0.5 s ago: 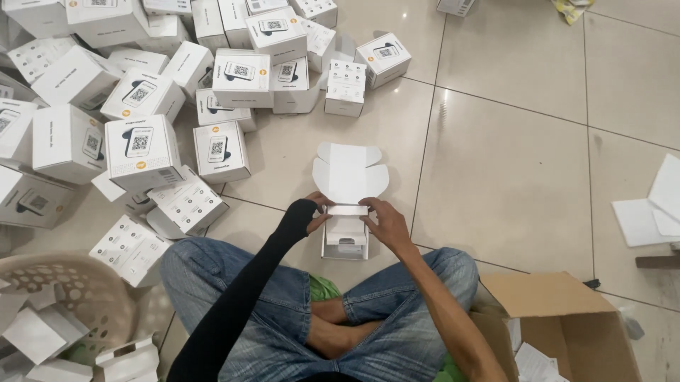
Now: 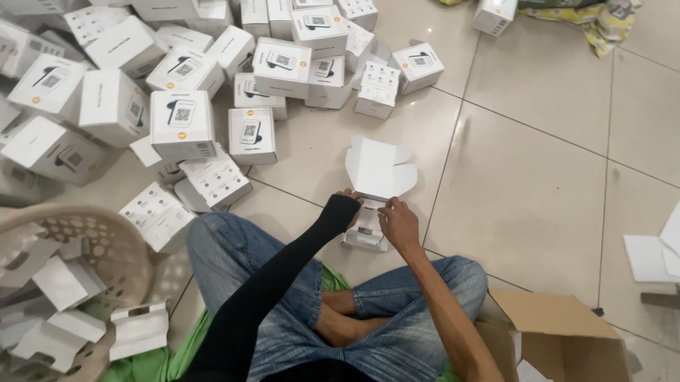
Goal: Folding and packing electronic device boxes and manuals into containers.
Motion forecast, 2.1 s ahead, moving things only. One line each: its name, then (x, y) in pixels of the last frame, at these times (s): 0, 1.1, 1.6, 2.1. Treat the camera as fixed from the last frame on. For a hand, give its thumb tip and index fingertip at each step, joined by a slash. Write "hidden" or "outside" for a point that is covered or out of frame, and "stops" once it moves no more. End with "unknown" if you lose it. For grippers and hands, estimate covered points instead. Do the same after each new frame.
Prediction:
folded white cardboard insert: (369, 216) hidden (389, 211) (389, 211)
left hand: (358, 210)/(361, 204) outside outside outside
right hand: (381, 217)/(380, 211) outside outside outside

